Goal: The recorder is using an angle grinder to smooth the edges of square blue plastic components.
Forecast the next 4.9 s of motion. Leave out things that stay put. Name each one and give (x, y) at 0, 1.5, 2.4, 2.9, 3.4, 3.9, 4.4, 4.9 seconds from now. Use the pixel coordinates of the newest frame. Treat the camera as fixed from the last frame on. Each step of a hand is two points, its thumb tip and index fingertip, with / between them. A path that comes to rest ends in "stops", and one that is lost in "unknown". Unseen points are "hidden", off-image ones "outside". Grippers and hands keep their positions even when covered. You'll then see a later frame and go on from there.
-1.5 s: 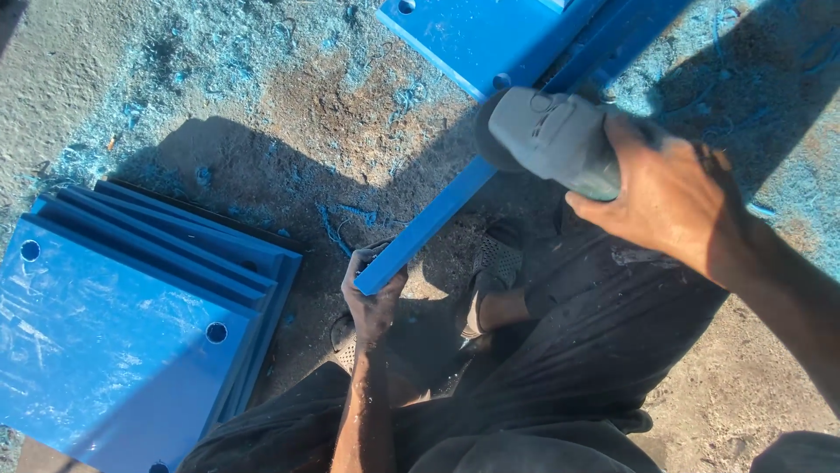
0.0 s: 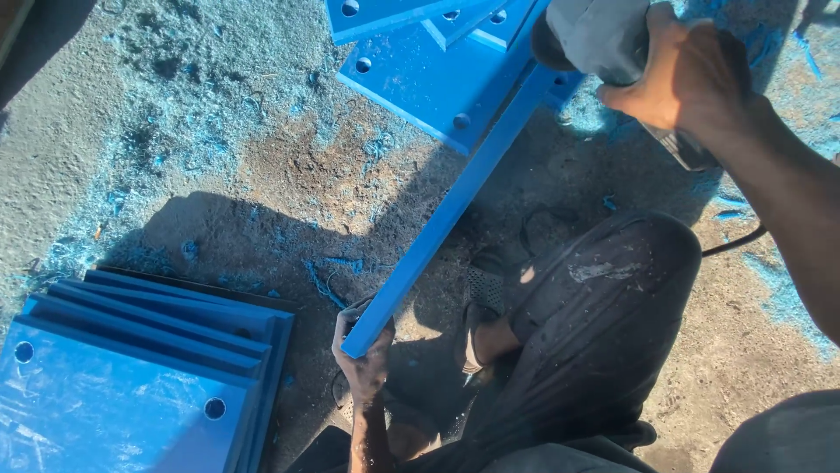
grey corded angle grinder: (627, 63) (448, 298) (435, 250) (429, 224) (493, 126) (545, 45) (470, 180) (619, 29)
square blue plastic plate with corner holes: (453, 204) (468, 185) (457, 217) (383, 316) (467, 201) (459, 200) (412, 277) (469, 205)
left hand: (389, 321)/(376, 314) (387, 320)/(372, 311) (404, 319)/(380, 300) (404, 311)/(382, 303) (400, 316)/(380, 300) (404, 310)/(380, 293) (406, 312)/(380, 296) (417, 311)/(389, 295)
right hand: (609, 99)/(660, 26) (476, 328)/(447, 247) unknown

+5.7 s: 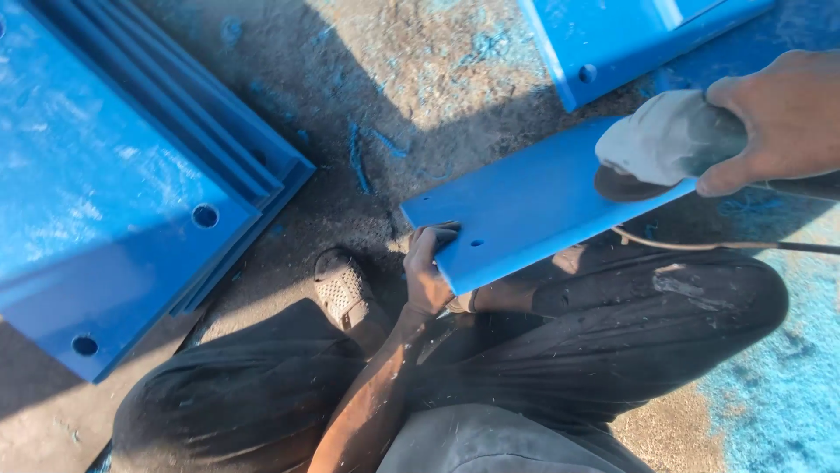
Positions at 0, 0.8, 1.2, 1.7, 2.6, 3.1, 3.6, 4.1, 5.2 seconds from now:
grey corded angle grinder: (702, 142) outside outside outside outside outside outside outside (582, 223)
square blue plastic plate with corner holes: (551, 197) (678, 166) (495, 169) (610, 162) (604, 152) (568, 153) (579, 151) (569, 151) (675, 133)
left hand: (466, 249)/(452, 237) (529, 221)/(492, 192) (697, 125)/outside (541, 203)/(521, 155) (450, 221)/(430, 205) (443, 210)/(423, 204) (453, 210)/(429, 206) (451, 208)/(430, 202) (465, 214)/(430, 192)
right hand: (710, 199)/(737, 118) outside outside outside/(823, 259) (823, 194)/outside (792, 209)/outside (809, 187)/outside (834, 183)/outside (580, 294)/(617, 160)

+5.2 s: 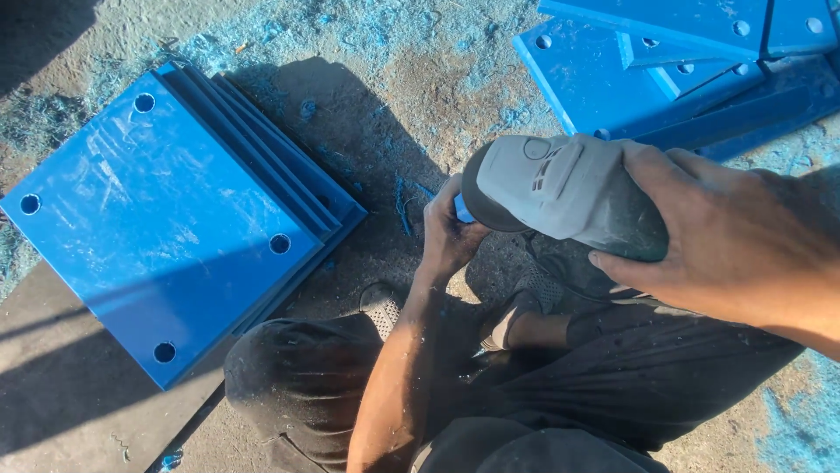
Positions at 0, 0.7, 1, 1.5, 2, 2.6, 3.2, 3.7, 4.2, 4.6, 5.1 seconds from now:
grey corded angle grinder: (604, 204) (673, 205) (635, 223) (625, 211) (696, 199) (735, 206) (715, 204) (805, 197) (758, 188) (719, 196) (838, 169)
square blue plastic plate with corner holes: (669, 137) (514, 196) (483, 203) (476, 208) (530, 194) (564, 184) (546, 191) (614, 169) (577, 173) (547, 187) (608, 172)
left hand: (503, 213)/(475, 195) (502, 218)/(481, 197) (504, 211)/(480, 195) (510, 223)/(479, 202) (507, 218)/(482, 201) (510, 215)/(485, 203) (507, 216)/(480, 210) (505, 215)/(485, 201) (503, 211)/(479, 204) stops
right hand: (608, 263)/(627, 153) (672, 262)/(676, 199) (642, 290)/(637, 200) (625, 278)/(660, 171) (674, 258)/(687, 190) (688, 268)/(738, 187) (685, 262)/(742, 178) (750, 256)/(795, 186) (724, 245)/(797, 176) (706, 259)/(782, 165) (798, 224)/outside

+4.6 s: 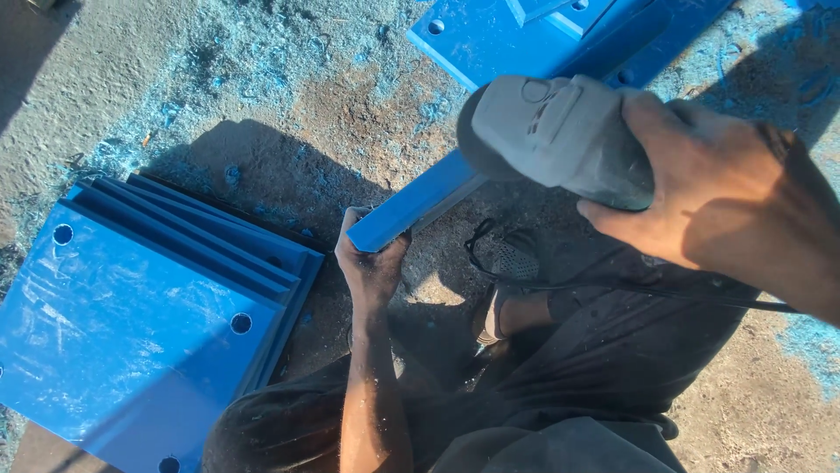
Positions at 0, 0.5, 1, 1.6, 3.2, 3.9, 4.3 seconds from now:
grey corded angle grinder: (591, 147) (700, 77) (605, 124) (747, 33) outside (784, 163) (799, 158)
square blue plastic plate with corner holes: (444, 187) (495, 151) (461, 174) (496, 146) (522, 145) (558, 96) (452, 176)
left hand: (411, 227)/(390, 233) (410, 228)/(389, 231) (413, 222)/(391, 225) (411, 225)/(388, 224) (432, 234)/(391, 222) (505, 105)/(429, 88) (590, 100)/(567, 40)
right hand: (603, 212)/(634, 98) (683, 143)/(747, 53) (611, 182)/(649, 95) (715, 99)/(780, 16) outside (833, 161)/(757, 149) outside/(768, 132)

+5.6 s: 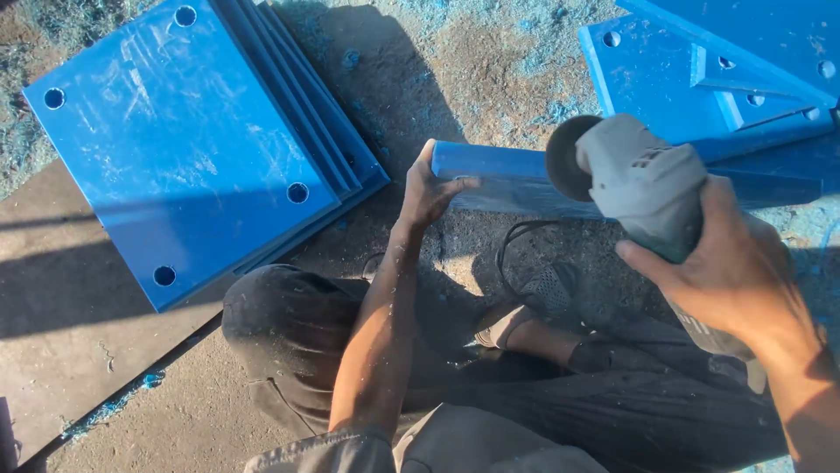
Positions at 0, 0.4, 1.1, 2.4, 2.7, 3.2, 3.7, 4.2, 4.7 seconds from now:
grey corded angle grinder: (656, 210) (530, 191) outside outside (729, 157) (614, 141) outside outside outside
square blue plastic plate with corner holes: (538, 181) (654, 196) (603, 195) (607, 196) (598, 210) (608, 213) (603, 218) (639, 202) (599, 182)
left hand: (480, 182)/(457, 158) (478, 193)/(451, 156) (482, 192)/(462, 173) (478, 200)/(452, 177) (479, 217)/(452, 191) (483, 224)/(451, 196) (472, 210)/(453, 197) (513, 208)/(480, 191) (754, 167)/(791, 142)
right hand: (632, 250)/(707, 193) (510, 234)/(556, 167) (819, 286)/outside outside (719, 166)/(715, 131) (596, 162)/(616, 147) outside outside outside/(832, 339)

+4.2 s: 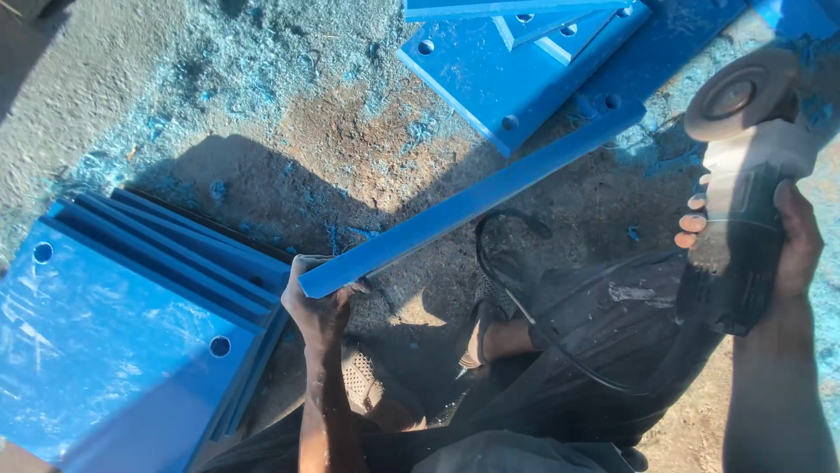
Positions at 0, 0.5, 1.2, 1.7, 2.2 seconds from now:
grey corded angle grinder: (745, 197) (747, 228) (691, 226) (423, 276) (472, 272)
square blue plastic plate with corner holes: (472, 204) (406, 222) (425, 219) (378, 289) (392, 275)
left hand: (365, 270)/(332, 268) (527, 140)/(536, 110) (322, 305)/(250, 270) (332, 302)/(295, 272) (330, 305)/(294, 289)
right hand: (778, 194)/(713, 191) (790, 251)/(710, 227) (707, 218)/(670, 203) (433, 327)/(433, 227) (474, 321)/(481, 231)

